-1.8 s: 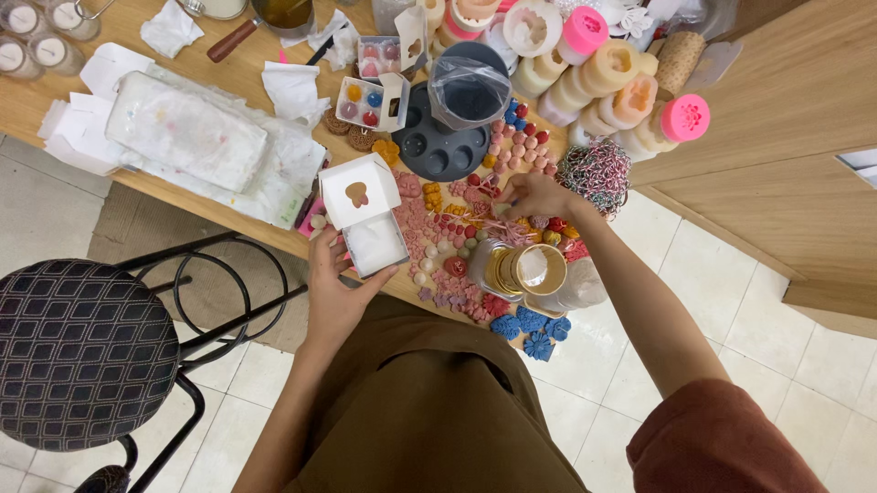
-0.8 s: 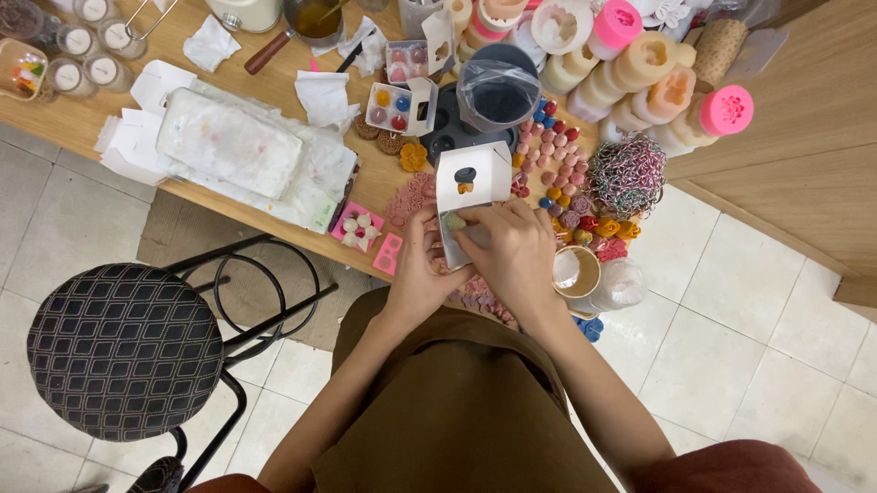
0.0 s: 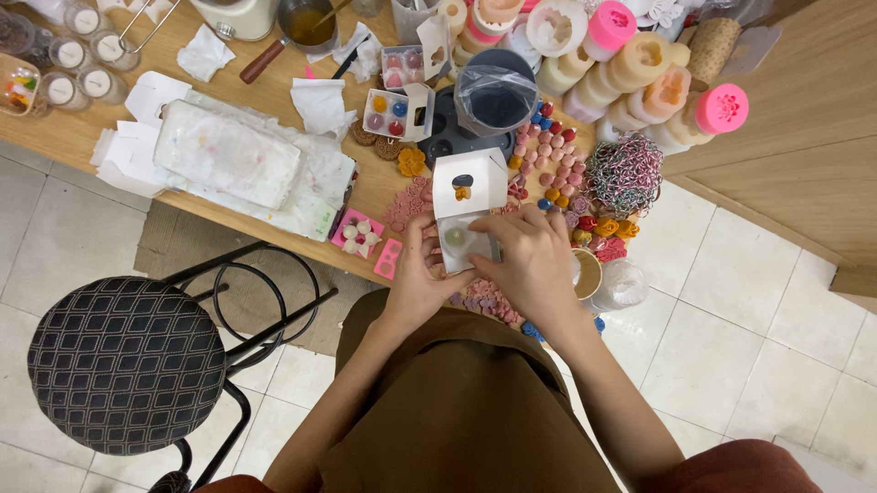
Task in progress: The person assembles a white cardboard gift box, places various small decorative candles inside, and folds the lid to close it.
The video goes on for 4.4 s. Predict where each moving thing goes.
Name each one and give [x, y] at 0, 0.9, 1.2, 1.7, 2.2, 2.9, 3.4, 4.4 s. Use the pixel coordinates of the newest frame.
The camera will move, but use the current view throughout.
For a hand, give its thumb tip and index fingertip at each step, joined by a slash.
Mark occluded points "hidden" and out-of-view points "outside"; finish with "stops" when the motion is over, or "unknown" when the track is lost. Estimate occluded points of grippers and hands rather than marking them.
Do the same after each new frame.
white cardboard gift box: [466, 212] [481, 210] [481, 211] [474, 215] [502, 222] [250, 163] [234, 147] [225, 118]
small green candle: [456, 236] [467, 232] [470, 232] [467, 233] [490, 239] [266, 185] [246, 167] hidden
white paper liner: hidden hidden hidden hidden hidden [455, 228] [357, 197] hidden
left hand: [479, 273]/[445, 216] [486, 273]/[453, 212] [486, 275]/[456, 215] [488, 272]/[455, 218] [508, 281]/[475, 222] [307, 200]/[236, 184] [274, 184]/[190, 171] [251, 145]/[205, 103]
right hand: [472, 258]/[477, 230] [468, 251]/[475, 221] [471, 253]/[478, 218] [594, 277]/[603, 263] [585, 271]/[591, 278] [463, 253]/[466, 237] [366, 218]/[369, 206] [279, 143]/[274, 138]

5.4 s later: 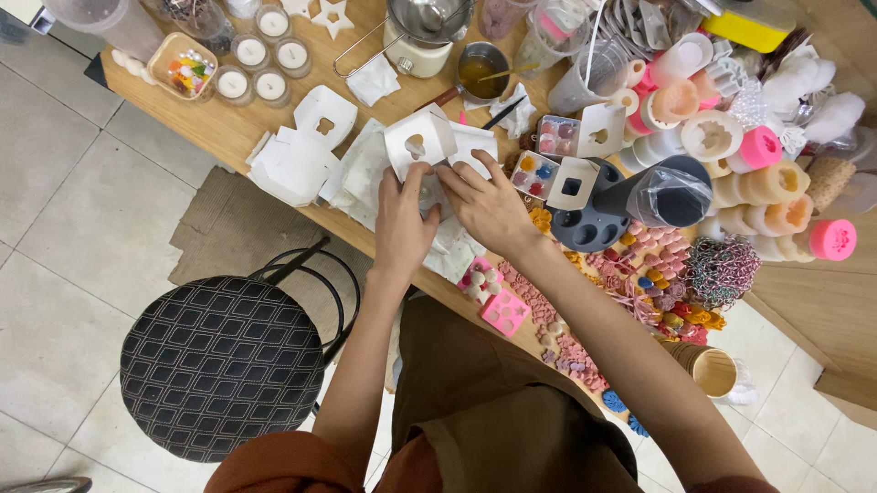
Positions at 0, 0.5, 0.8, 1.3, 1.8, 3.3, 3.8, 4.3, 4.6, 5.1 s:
white cardboard gift box: [426, 164] [432, 161] [432, 161] [435, 164] [438, 165] [442, 182] [445, 197] [454, 205] [453, 201] [441, 198]
small green candle: hidden [428, 192] hidden hidden hidden hidden [449, 217] [459, 225] [456, 222] [437, 221]
left hand: [437, 209]/[429, 171] [439, 205]/[431, 167] [440, 206]/[432, 167] [441, 206]/[435, 168] [445, 208]/[435, 170] [457, 215]/[454, 190] [465, 229]/[452, 194] [473, 233]/[448, 180] [472, 231]/[445, 179] [459, 231]/[426, 178]
right hand: [461, 201]/[450, 177] [461, 210]/[453, 191] [458, 204]/[448, 174] [446, 216]/[449, 181] [450, 223]/[446, 182] [541, 299]/[531, 259] [740, 308]/[743, 296] [664, 270]/[666, 262] [695, 268]/[704, 269] [548, 261]/[545, 250]

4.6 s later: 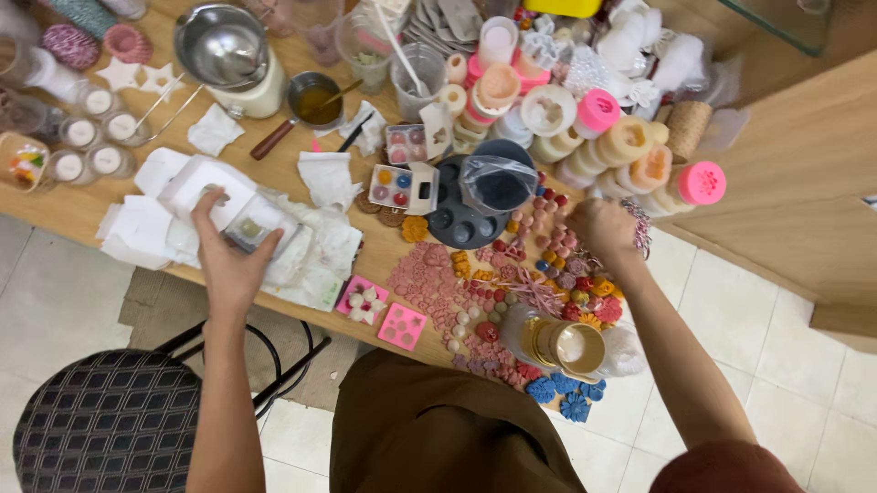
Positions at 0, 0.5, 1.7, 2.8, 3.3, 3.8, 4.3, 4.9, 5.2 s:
white cardboard gift box: [233, 210] [221, 208] [226, 202] [258, 207] stops
small green candle: [248, 229] [233, 231] [236, 226] [270, 225] stops
small pale pink candle: hidden [305, 241] [254, 214] [287, 212] stops
white paper liner: [266, 216] [244, 219] hidden hidden hidden hidden hidden hidden hidden
left hand: [282, 234]/[221, 190] [263, 237]/[195, 193] [262, 235]/[204, 185] [255, 253]/[195, 228] [399, 287]/[379, 262] [432, 303]/[422, 276] [429, 300]/[418, 269] [425, 295]/[412, 262] [419, 291]/[405, 256]
right hand: [565, 219]/[577, 218] [318, 245]/[317, 235] [252, 230]/[244, 206] [672, 335]/[674, 328] [681, 351]/[677, 340] [643, 361]/[661, 361] [645, 364]/[662, 361] [659, 361]/[669, 358] [668, 364]/[676, 358]

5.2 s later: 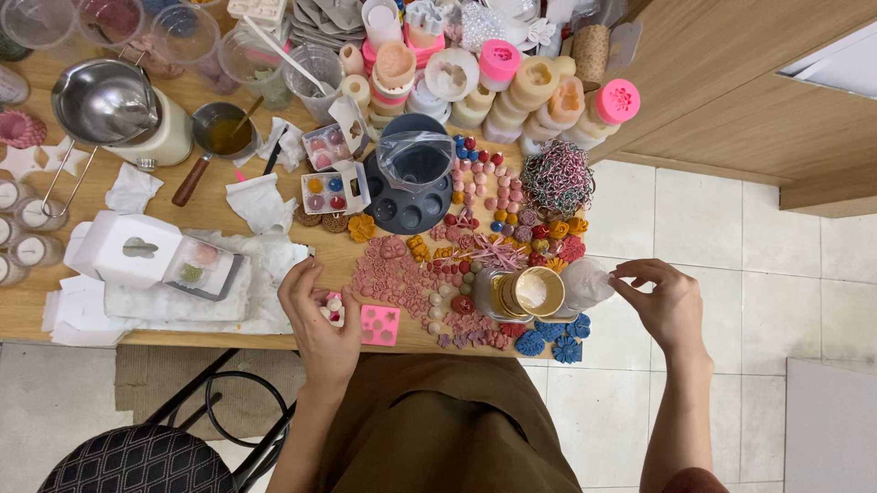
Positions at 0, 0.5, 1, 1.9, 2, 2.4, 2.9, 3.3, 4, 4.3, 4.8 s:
white cardboard gift box: [170, 259] [170, 259] [170, 259] [138, 253] [134, 251] [145, 252] [147, 250] [154, 246] [157, 248] [163, 256] [181, 261]
small green candle: [190, 274] [190, 274] [190, 274] [157, 271] [155, 271] [160, 270] [167, 268] [175, 265] [178, 267] [186, 272] [200, 275]
small pale pink candle: [204, 255] [204, 255] [204, 255] [172, 253] [169, 252] [178, 252] [184, 251] [192, 249] [205, 255] [210, 258] [218, 262]
white paper liner: [603, 283] [633, 271] [329, 277] [198, 270] [189, 271] [194, 277] hidden hidden hidden hidden [229, 278]
left hand: [346, 290]/[316, 261] [332, 289]/[301, 264] [158, 311]/[118, 308] [178, 277]/[90, 271] [170, 274]/[90, 270] [163, 273]/[96, 269] [182, 277]/[120, 262] [191, 277]/[129, 258] [198, 279]/[124, 259] [210, 280]/[131, 262] [231, 289]/[148, 264]
right hand: [612, 279]/[619, 272] [642, 268]/[644, 260] [327, 274]/[317, 262] [183, 266]/[192, 256] [176, 269]/[183, 261] [191, 277]/[192, 268] [191, 275]/[191, 264] [198, 276]/[204, 263] [212, 272]/[207, 259] [200, 285]/[203, 274] [484, 259]/[486, 250]

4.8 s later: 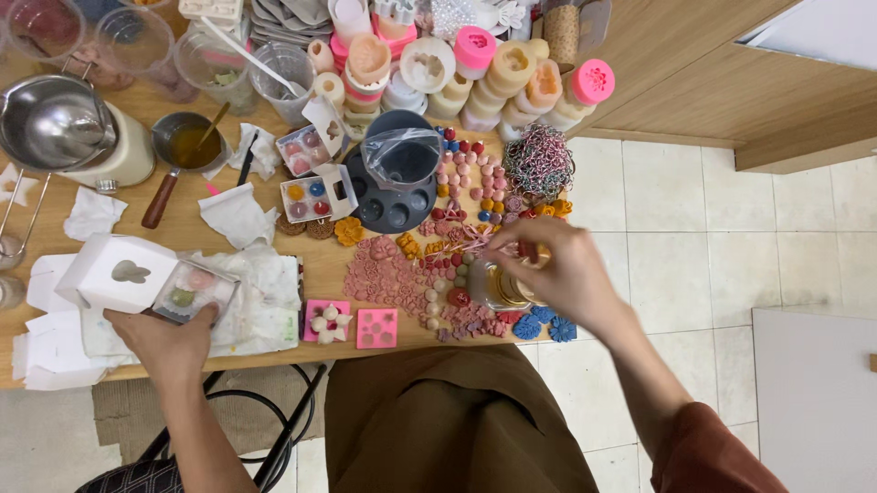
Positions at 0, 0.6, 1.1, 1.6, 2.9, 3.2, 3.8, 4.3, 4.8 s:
white paper liner: [214, 296] [206, 302] [199, 314] stops
left hand: [217, 306]/[121, 290] [191, 312]/[105, 318] [184, 382]/[136, 390] [226, 375]/[154, 390] [330, 335]/[289, 327] [310, 351]/[265, 350] [253, 380]/[201, 386] [241, 392]/[199, 403] [264, 371]/[221, 375]
right hand: [492, 258]/[493, 248] [538, 192]/[532, 183] [510, 197]/[513, 186] [503, 199]/[497, 186] [497, 190]/[496, 183] [518, 179]/[521, 172] [486, 173]/[490, 168] [467, 181]/[471, 174] [486, 188]/[484, 181]

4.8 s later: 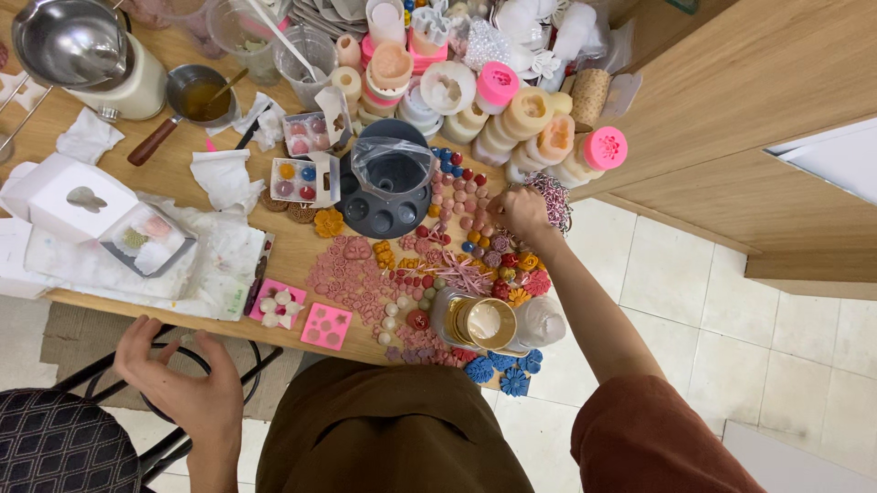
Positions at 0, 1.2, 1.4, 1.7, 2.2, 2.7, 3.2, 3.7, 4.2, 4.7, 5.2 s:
white paper liner: hidden hidden hidden hidden hidden hidden hidden [562, 332] [557, 334] [198, 248] [181, 236]
left hand: [204, 333]/[157, 324] [165, 298]/[103, 293] [152, 296]/[105, 291] [150, 294]/[133, 294] [156, 293]/[139, 293] [240, 294]/[205, 286] [354, 306]/[343, 293] [356, 310]/[349, 297] [138, 285]/[119, 274] [162, 246]/[161, 247] [155, 245]/[149, 234]
right hand: [492, 217]/[492, 210] [150, 259]/[153, 250] [153, 265]/[154, 255] [153, 265]/[162, 255] [141, 268]/[138, 259] [439, 247]/[439, 228] [575, 333]/[573, 312] [568, 327]/[575, 322] [563, 332]/[554, 318] [202, 236]/[202, 227] [187, 229]/[187, 218]

